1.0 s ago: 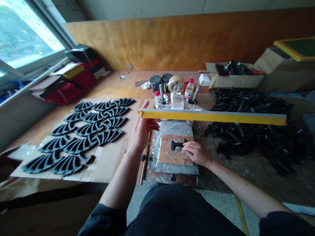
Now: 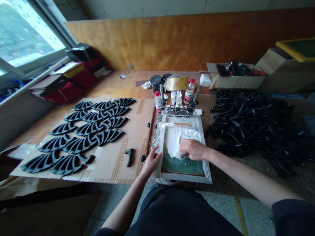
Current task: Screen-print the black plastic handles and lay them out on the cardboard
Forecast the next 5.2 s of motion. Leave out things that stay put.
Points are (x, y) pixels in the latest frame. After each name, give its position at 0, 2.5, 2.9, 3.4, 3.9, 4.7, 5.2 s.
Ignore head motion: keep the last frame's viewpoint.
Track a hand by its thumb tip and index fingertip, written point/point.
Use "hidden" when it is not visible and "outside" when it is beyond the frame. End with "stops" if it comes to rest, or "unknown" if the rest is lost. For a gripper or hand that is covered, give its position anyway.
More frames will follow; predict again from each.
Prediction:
hinged screen-printing frame: (182, 147) (190, 116) (193, 114) (187, 146) (182, 147) (183, 148) (195, 114)
ink-covered squeegee: (182, 149) (179, 103) (179, 103) (179, 103) (175, 135) (174, 133) (176, 102)
black plastic handle: hidden (211, 139) (177, 146) hidden hidden hidden (179, 146)
right hand: (185, 151)/(183, 155) (215, 146)/(211, 140) (181, 149)/(175, 146) unknown

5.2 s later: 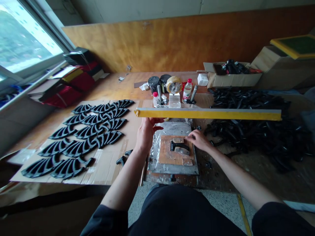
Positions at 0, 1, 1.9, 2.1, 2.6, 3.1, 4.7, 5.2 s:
hinged screen-printing frame: (193, 113) (199, 115) (185, 148) (183, 147) (182, 147) (182, 147) (191, 118) (191, 118)
ink-covered squeegee: (174, 102) (174, 102) (174, 102) (174, 102) (177, 152) (176, 151) (175, 106) (175, 106)
black plastic handle: (179, 146) (117, 164) (118, 167) stops
black plastic handle: hidden (207, 138) hidden hidden hidden hidden (165, 147) (163, 155)
left hand: (148, 114)/(156, 113) (123, 164)/(120, 170) (157, 148)/(159, 142) (161, 152)/(159, 144) (161, 152)/(160, 146) (162, 152)/(160, 146) (171, 152)/(170, 158) unknown
right hand: (189, 136)/(192, 137) (205, 142)/(205, 139) unknown

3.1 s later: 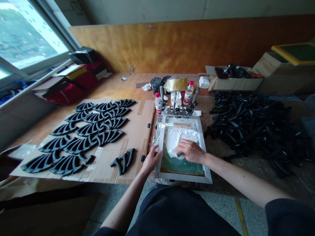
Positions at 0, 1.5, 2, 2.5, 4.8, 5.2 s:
hinged screen-printing frame: (182, 147) (192, 119) stops
ink-covered squeegee: (176, 151) (177, 106) stops
black plastic handle: hidden (166, 147) (163, 154) (161, 161) (212, 118) hidden
small white wiping cloth: (197, 113) (197, 113) (194, 112) (189, 136) hidden hidden
left hand: (162, 152)/(160, 146) (171, 152)/(170, 158) unknown
right hand: (178, 150)/(175, 151) (200, 123)/(199, 124) (198, 111)/(199, 111) (188, 140)/(186, 137) (211, 123)/(212, 120) (219, 128)/(220, 122)

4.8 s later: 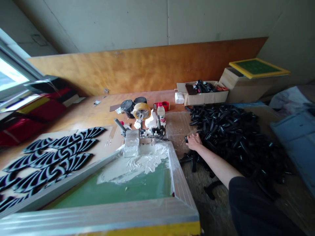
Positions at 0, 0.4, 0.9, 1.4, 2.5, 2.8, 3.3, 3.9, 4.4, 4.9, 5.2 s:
hinged screen-printing frame: (125, 184) (125, 184) (125, 184) (123, 179) (147, 194) (147, 196) (128, 211) (121, 181) (121, 181) (121, 181) (136, 167)
ink-covered squeegee: (131, 144) (131, 144) (131, 144) (131, 144) (130, 212) (127, 211) (128, 143) stops
black plastic handle: hidden (193, 147) (138, 196) hidden hidden hidden hidden (121, 212) outside outside outside
black plastic handle: hidden hidden hidden hidden hidden hidden hidden hidden (187, 159) (137, 194) hidden
left hand: (161, 202)/(160, 191) (183, 204)/(187, 188) (124, 217)/(130, 209) (53, 190)/(78, 171) (117, 210)/(120, 195) (115, 210)/(119, 195) (69, 203)/(96, 190) (121, 216)/(134, 214) outside unknown
right hand: (187, 144)/(188, 140) (192, 153)/(193, 145) (141, 195)/(136, 194) (131, 212)/(127, 194) (142, 205)/(140, 211) (140, 203)/(137, 206) (160, 144)/(161, 142) (135, 207)/(136, 208) (190, 162)/(189, 156) (141, 196)/(137, 194) (130, 217)/(127, 201)

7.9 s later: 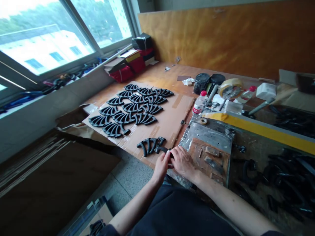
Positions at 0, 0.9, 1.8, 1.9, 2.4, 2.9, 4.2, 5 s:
hinged screen-printing frame: (256, 128) (256, 128) (256, 128) (256, 128) (256, 128) (256, 128) (215, 162) (211, 159)
ink-covered squeegee: (232, 108) (232, 108) (232, 108) (232, 108) (232, 108) (232, 108) (232, 108) (215, 150)
black plastic handle: (160, 142) (157, 142) (144, 143) (143, 141) (144, 134) (148, 134) stops
black plastic handle: (154, 144) (152, 140) (143, 137) (142, 136) (140, 131) (143, 133) stops
black plastic handle: (149, 146) (147, 138) (141, 132) (141, 132) (136, 129) (139, 132) stops
black plastic handle: (143, 147) (142, 138) (138, 128) (138, 128) (132, 128) (135, 132) stops
black plastic handle: (163, 149) (135, 138) (132, 126) (131, 126) (128, 128) (131, 132) stops
left hand: (169, 151)/(171, 157) (141, 142)/(139, 148) (138, 146)/(141, 138) (137, 144)/(140, 137) (140, 138)/(137, 131) (169, 143)/(165, 138) (200, 143)/(200, 143) (193, 151)/(190, 143)
right hand: (171, 157)/(172, 156) (152, 148)/(155, 144) (145, 155)/(145, 149) (145, 155)/(145, 150) (180, 154)/(178, 148) (253, 198)/(245, 187) (256, 155)/(254, 159) (212, 152)/(212, 153)

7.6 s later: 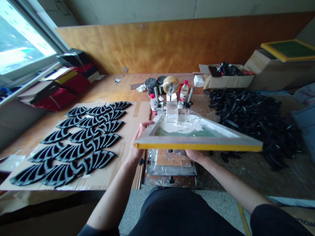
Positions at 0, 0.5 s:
hinged screen-printing frame: (182, 138) (180, 148)
ink-covered squeegee: (172, 111) (171, 130)

